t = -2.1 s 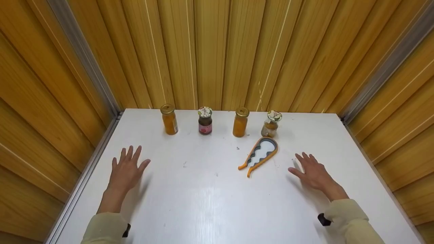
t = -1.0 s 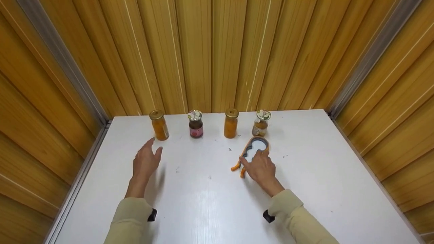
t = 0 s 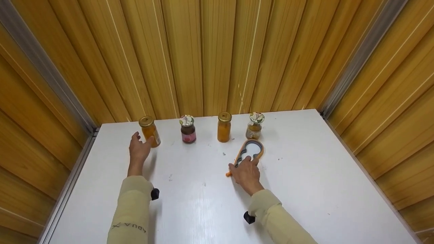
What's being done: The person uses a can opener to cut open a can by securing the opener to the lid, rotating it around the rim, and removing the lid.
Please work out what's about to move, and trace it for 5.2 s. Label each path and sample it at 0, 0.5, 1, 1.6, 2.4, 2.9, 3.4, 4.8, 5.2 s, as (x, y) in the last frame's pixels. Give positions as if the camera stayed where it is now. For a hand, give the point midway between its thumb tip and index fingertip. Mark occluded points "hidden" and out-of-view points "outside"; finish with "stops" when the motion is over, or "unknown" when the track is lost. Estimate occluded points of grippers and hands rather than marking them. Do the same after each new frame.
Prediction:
orange and gray jar opener: (248, 157) (247, 156) (247, 160) (252, 162) (255, 165) (259, 166) (254, 167) (223, 158) (208, 162)
tall glass jar of orange jam: (150, 134) (150, 133) (151, 134) (152, 142) (157, 149) (162, 154) (169, 158) (197, 168) (202, 173)
gold metal jar lid: (146, 121) (146, 121) (147, 122) (148, 130) (153, 138) (159, 142) (166, 147) (196, 157) (203, 162)
left hand: (147, 137) (151, 130) (151, 130) (153, 138) (158, 146) (163, 149) (171, 154) (202, 164) (208, 171)
right hand: (243, 164) (242, 166) (247, 175) (258, 180) (263, 180) (266, 181) (261, 183) (232, 177) (219, 180)

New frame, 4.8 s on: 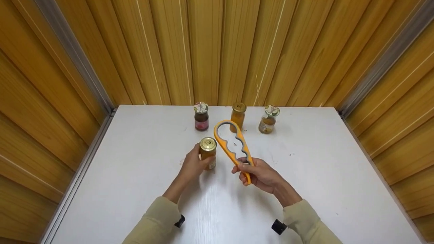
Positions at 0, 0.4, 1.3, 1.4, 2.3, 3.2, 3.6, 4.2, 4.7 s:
orange and gray jar opener: (235, 147) (220, 149) (230, 167) (230, 169) stops
gold metal jar lid: (208, 144) (214, 149) (229, 167) (229, 169) stops
left hand: (213, 152) (218, 159) (235, 177) (236, 178) stops
right hand: (242, 167) (229, 169) (242, 188) (243, 190) (243, 185) (249, 182) (250, 182) stops

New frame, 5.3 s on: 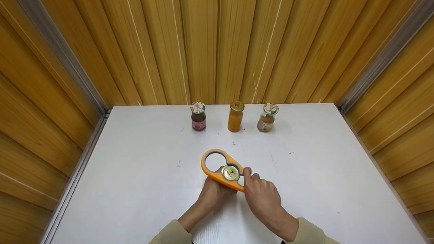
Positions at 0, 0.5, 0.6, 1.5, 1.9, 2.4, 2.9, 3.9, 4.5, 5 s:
tall glass jar of orange jam: hidden hidden hidden hidden hidden hidden hidden (225, 190) (225, 191) (220, 178)
left hand: (239, 180) (243, 182) (243, 182) (241, 181) (242, 181) (240, 181) (240, 181) (238, 183) (236, 182) (230, 179)
right hand: (254, 182) (255, 179) (253, 177) (250, 171) (249, 170) (249, 170) (248, 170) (247, 170) (246, 171) (250, 169)

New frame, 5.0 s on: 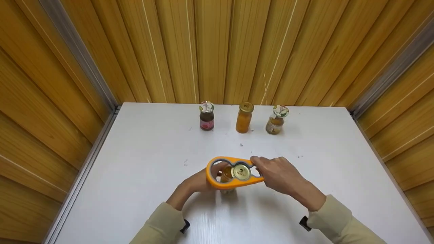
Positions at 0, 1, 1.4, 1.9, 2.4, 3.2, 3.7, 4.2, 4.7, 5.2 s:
tall glass jar of orange jam: (227, 179) (193, 152) (185, 143) (173, 129) (169, 124) (165, 120) stops
left hand: (237, 180) (199, 150) (189, 140) (177, 127) (171, 121) (166, 121) (184, 136) (231, 174) (239, 180) (240, 179)

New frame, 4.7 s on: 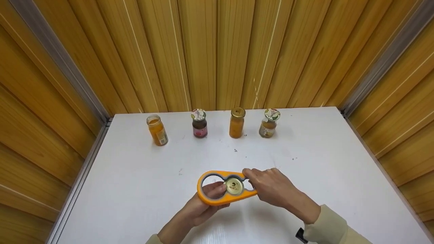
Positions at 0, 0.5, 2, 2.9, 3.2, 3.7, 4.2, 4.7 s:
orange and gray jar opener: (233, 186) (234, 188) (240, 186) stops
gold metal jar lid: (234, 186) (236, 187) (194, 179) (149, 158) (151, 155) (158, 157) stops
left hand: (233, 187) (235, 186) (195, 181) (156, 160) (156, 159) (162, 159) (163, 163) (162, 164)

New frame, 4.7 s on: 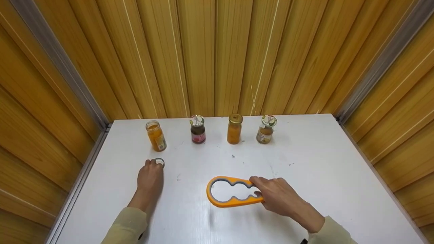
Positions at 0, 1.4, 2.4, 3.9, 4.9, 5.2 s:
dark jam jar with pink label and floral lid: (197, 131) (197, 131) (198, 130) (195, 141) (210, 168) (217, 177)
left hand: (161, 170) (180, 154) (197, 129) (199, 138) (215, 166) (224, 176)

